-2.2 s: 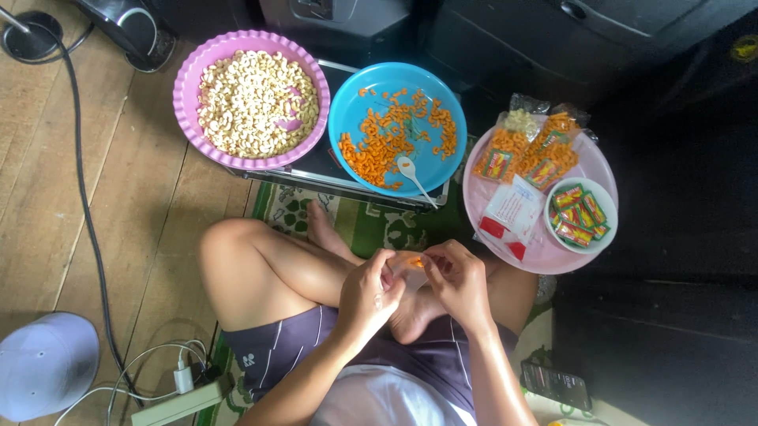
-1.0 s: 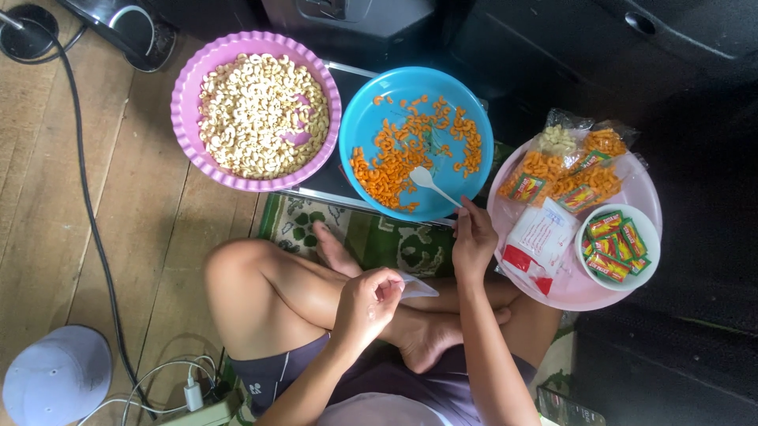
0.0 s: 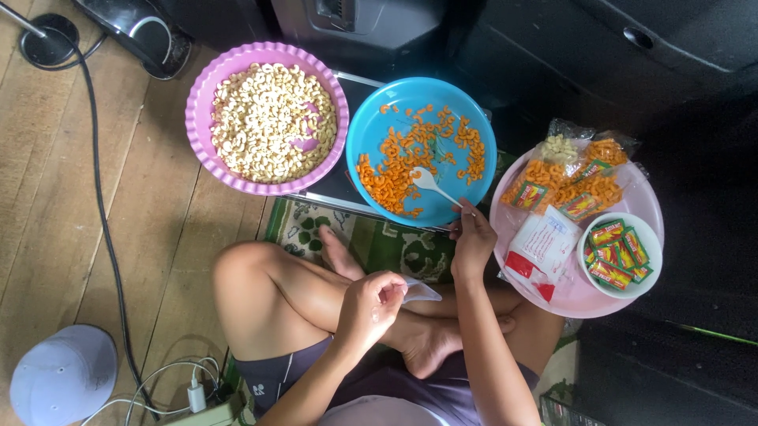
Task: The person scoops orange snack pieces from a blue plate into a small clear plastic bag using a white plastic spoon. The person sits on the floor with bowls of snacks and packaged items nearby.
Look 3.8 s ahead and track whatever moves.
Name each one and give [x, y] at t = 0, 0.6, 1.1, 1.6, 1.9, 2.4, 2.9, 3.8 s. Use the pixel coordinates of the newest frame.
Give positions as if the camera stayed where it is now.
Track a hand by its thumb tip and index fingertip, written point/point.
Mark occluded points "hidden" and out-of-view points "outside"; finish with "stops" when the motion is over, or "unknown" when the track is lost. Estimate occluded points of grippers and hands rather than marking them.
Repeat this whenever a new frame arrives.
white plastic spoon: [435, 186] [448, 193] [434, 200] [443, 217] [459, 280] [435, 308] [457, 294] [433, 208]
right hand: [467, 209]/[462, 198] [479, 216]/[472, 207] [469, 217]/[460, 208] [490, 233]/[480, 223] [513, 287]/[498, 284] [475, 326]/[463, 315] [509, 315]/[496, 305] [472, 217]/[463, 212]

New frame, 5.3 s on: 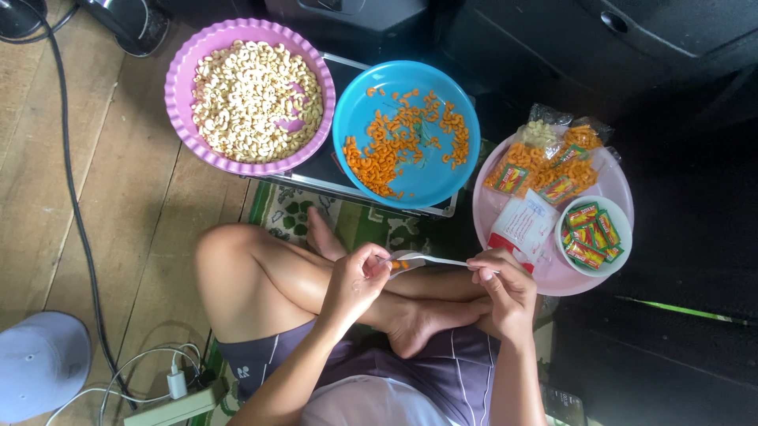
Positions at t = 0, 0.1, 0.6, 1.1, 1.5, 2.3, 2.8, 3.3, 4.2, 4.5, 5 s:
white plastic spoon: [429, 258] [430, 257] [424, 185] [427, 198] stops
small clear plastic bag: [403, 264] [404, 264] [409, 264] [409, 282] [421, 274] [423, 287] [428, 294] [422, 276] [424, 286] [421, 283] [428, 288]
left hand: [388, 268]/[388, 262] [387, 267]/[386, 261] [389, 266]/[392, 261] [399, 277]/[398, 265] [422, 320]/[410, 287] [427, 321]/[416, 299] [414, 307]/[408, 304] [425, 304]/[421, 289] [430, 323]/[422, 309] [420, 305]/[418, 302] [418, 314]/[417, 301]
right hand: [483, 266]/[467, 262] [489, 262]/[472, 259] [453, 205]/[449, 193] [410, 286]/[402, 288] [433, 288]/[430, 293] [429, 309]/[426, 314] [428, 308]/[427, 313] [437, 297]/[436, 302] [427, 311]/[424, 316] [430, 309]/[430, 315] [431, 309]/[432, 314]

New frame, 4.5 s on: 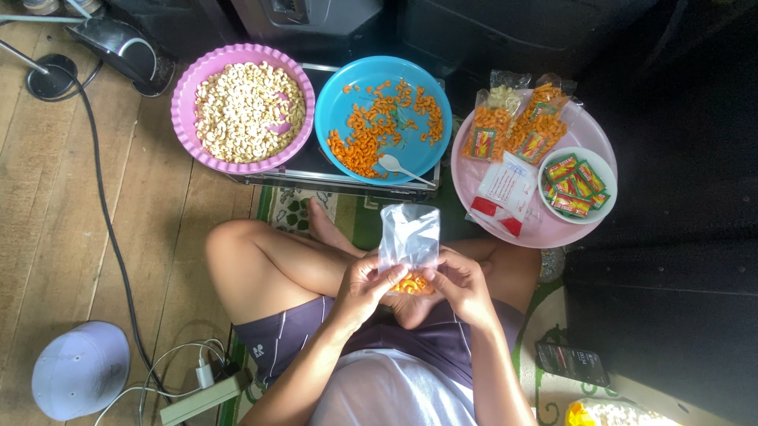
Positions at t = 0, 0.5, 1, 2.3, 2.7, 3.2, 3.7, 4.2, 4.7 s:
small clear plastic bag: [410, 247] [417, 252] [420, 251] [419, 239] [416, 238] [414, 244] [418, 263] [407, 253] [412, 257]
left hand: [411, 267]/[410, 265] [412, 277]/[410, 266] [409, 270]/[406, 267] [412, 275]/[406, 256] [412, 271]/[408, 262] [409, 276]/[405, 267] [403, 277]/[403, 270] [415, 270]/[398, 237] [399, 255]/[396, 251]
right hand: [421, 270]/[421, 275] [423, 271]/[424, 275] [417, 281]/[418, 275] [413, 272]/[413, 265] [426, 259]/[419, 262] [436, 269]/[429, 251] [442, 252]/[435, 250] [422, 248]/[421, 244] [428, 241]/[420, 230]

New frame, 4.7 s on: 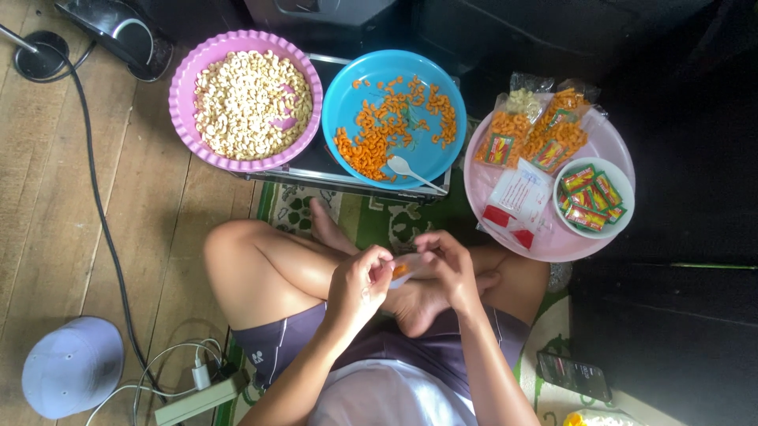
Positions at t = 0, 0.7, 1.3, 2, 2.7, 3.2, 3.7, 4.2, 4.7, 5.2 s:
white plastic spoon: [412, 174] [413, 164] [412, 169] [438, 222] [428, 267] [452, 240] [434, 171] [416, 173] [430, 175] [411, 170]
right hand: [423, 253]/[416, 240] [451, 181]/[445, 171] [458, 187]/[447, 179] [502, 232]/[488, 224] [495, 287]/[479, 280] [520, 261]/[507, 251] [473, 163]/[463, 167] [462, 174]/[447, 176] [479, 183]/[464, 180] [453, 176]/[438, 173]

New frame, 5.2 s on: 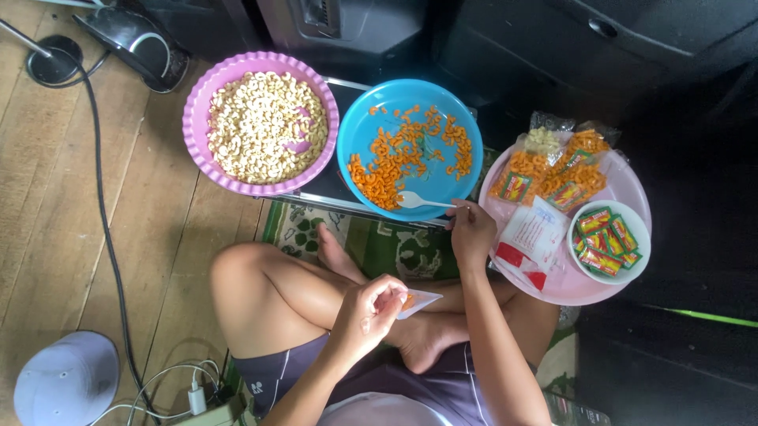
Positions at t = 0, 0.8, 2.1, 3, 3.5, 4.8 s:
white plastic spoon: [424, 202] [470, 294] [426, 190] [449, 227] stops
small clear plastic bag: [417, 302] [414, 298] [428, 345] [425, 326] [434, 295] [431, 307]
left hand: [405, 295]/[403, 302] [401, 293]/[406, 293] [413, 333]/[418, 327] [417, 313]/[423, 307] [438, 342]/[428, 305] [440, 329]/[433, 315]
right hand: [465, 208]/[449, 204] [522, 287]/[506, 286] [463, 199]/[452, 194] [423, 349]/[418, 319] [448, 311]/[444, 314] [440, 325]/[438, 331]

